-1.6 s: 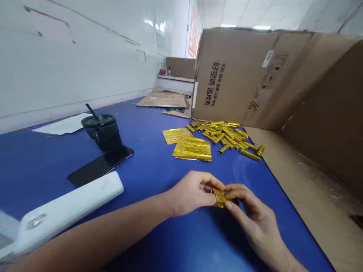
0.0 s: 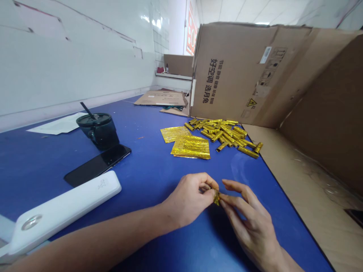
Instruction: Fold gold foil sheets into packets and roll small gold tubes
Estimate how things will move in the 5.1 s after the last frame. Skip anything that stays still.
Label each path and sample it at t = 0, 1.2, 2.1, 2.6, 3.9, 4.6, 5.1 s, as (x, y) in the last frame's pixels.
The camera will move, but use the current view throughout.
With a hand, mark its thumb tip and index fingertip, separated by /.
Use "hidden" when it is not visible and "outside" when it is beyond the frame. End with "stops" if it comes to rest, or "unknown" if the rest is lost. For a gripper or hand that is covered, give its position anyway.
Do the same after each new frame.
small rolled gold foil tube: (217, 197) (217, 197) (218, 198) (216, 197) (223, 202) (219, 203) (219, 202)
left hand: (212, 193)/(218, 190) (212, 195)/(221, 193) (214, 194)/(222, 196) (213, 198)/(223, 199) (214, 198)/(220, 193) (211, 197)/(220, 199) (212, 193)/(220, 199)
right hand: (227, 203)/(220, 200) (228, 204)/(220, 201) (226, 203)/(222, 206) (224, 203)/(220, 202) (227, 195)/(225, 203) (224, 200)/(223, 212) (222, 196)/(219, 205)

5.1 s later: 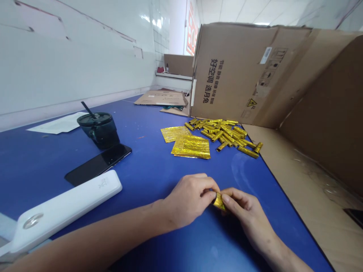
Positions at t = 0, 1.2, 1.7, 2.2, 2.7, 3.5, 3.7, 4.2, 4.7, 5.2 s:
small rolled gold foil tube: (219, 201) (216, 196) (218, 192) (218, 194) (218, 195) (218, 194) (218, 195) (218, 195) (220, 180) (219, 191)
left hand: (212, 192)/(220, 198) (216, 192)/(218, 183) (214, 183)/(215, 181) (218, 185)/(219, 186) (216, 198)/(221, 195) (216, 194)/(219, 191) (217, 194)/(219, 191) (216, 193)/(218, 188) (207, 180)/(209, 176) (216, 190)/(215, 186)
right hand: (222, 195)/(219, 204) (221, 199)/(212, 199) (226, 191)/(220, 191) (225, 197)/(220, 194) (220, 202)/(218, 196) (224, 200)/(216, 195) (225, 198)/(217, 194) (226, 198)/(219, 193) (233, 185)/(235, 181) (229, 188)/(226, 192)

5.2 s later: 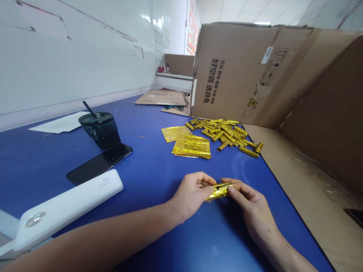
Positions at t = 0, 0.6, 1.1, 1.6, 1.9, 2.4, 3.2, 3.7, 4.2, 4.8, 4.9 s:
small rolled gold foil tube: (220, 190) (220, 191) (220, 189) (221, 189) (219, 190) (217, 191) (214, 195) (216, 193) stops
left hand: (216, 189)/(216, 185) (214, 192)/(223, 191) (216, 189)/(219, 186) (218, 195)/(221, 186) (217, 192)/(220, 186) (210, 190)/(215, 187) (210, 190)/(219, 188) (213, 189)/(223, 185) (216, 197)/(230, 186) (214, 197)/(224, 191) (213, 195)/(223, 190)
right hand: (229, 188)/(226, 192) (227, 188)/(228, 195) (231, 186)/(228, 190) (232, 184)/(231, 186) (231, 186)/(228, 180) (228, 189)/(226, 188) (220, 203)/(212, 194) (223, 200)/(217, 190) (222, 201)/(220, 192) (220, 203)/(217, 195) (221, 204)/(216, 193)

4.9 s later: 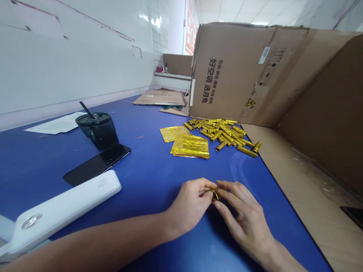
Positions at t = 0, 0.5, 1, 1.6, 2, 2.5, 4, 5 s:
left hand: (212, 195)/(221, 189) (217, 197)/(221, 191) (221, 197)/(220, 193) (218, 191)/(218, 186) (220, 191)/(217, 186) (219, 183)/(217, 184) (214, 181)/(214, 183) (216, 186)/(215, 189)
right hand: (219, 204)/(214, 193) (222, 197)/(216, 196) (223, 195)/(221, 202) (224, 196)/(220, 193) (225, 196)/(222, 189) (226, 195)/(221, 194) (225, 191)/(222, 185) (224, 192)/(216, 190)

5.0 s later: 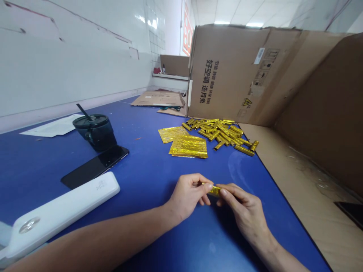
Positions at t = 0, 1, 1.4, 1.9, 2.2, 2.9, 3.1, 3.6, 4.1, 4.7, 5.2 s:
small rolled gold foil tube: (213, 190) (212, 189) (210, 173) (216, 181) (217, 184) (232, 162) (235, 150) (229, 149) (224, 148) stops
gold foil sheet with tan paper backing: (188, 146) (188, 146) (188, 146) (188, 146) (188, 146) (188, 146) (188, 146) (186, 146) (188, 145) (224, 188) (232, 190)
left hand: (214, 185)/(214, 188) (215, 189)/(215, 187) (207, 173)/(206, 170) (209, 176)/(207, 172) (209, 182)/(209, 178) (208, 178)/(206, 176) (208, 180)/(207, 178) (207, 181)/(207, 179) (207, 183)/(208, 182) (210, 202)/(214, 169) (201, 196)/(227, 187)
right hand: (222, 191)/(214, 189) (222, 191)/(215, 189) (233, 179)/(229, 175) (226, 184)/(225, 176) (224, 185)/(221, 179) (240, 164)/(239, 166) (243, 150)/(242, 151) (201, 147)/(202, 144) (195, 156)/(198, 162) (225, 177)/(220, 177) (228, 203)/(217, 204)

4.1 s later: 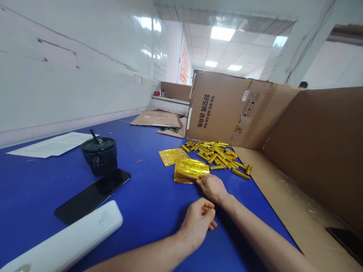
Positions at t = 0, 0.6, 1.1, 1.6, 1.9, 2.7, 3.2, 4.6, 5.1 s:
gold foil sheet with tan paper backing: (192, 170) (232, 217) (240, 219) (229, 215) (232, 220) (226, 231) (224, 230) (233, 224) (230, 220)
left hand: (214, 211)/(215, 210) (220, 233)/(220, 196) (210, 227)/(234, 216) (221, 234)/(234, 235) (213, 212)/(218, 212) (214, 231)/(208, 215) (211, 223)/(209, 221) (211, 209)/(213, 215) (215, 209)/(217, 211)
right hand: (199, 181)/(201, 187) (231, 204)/(226, 204) (239, 233)/(228, 235) (253, 223)/(247, 201) (242, 217)/(247, 225) (237, 223)/(242, 231) (240, 219)/(239, 214) (247, 210)/(249, 222) (245, 207)/(244, 214)

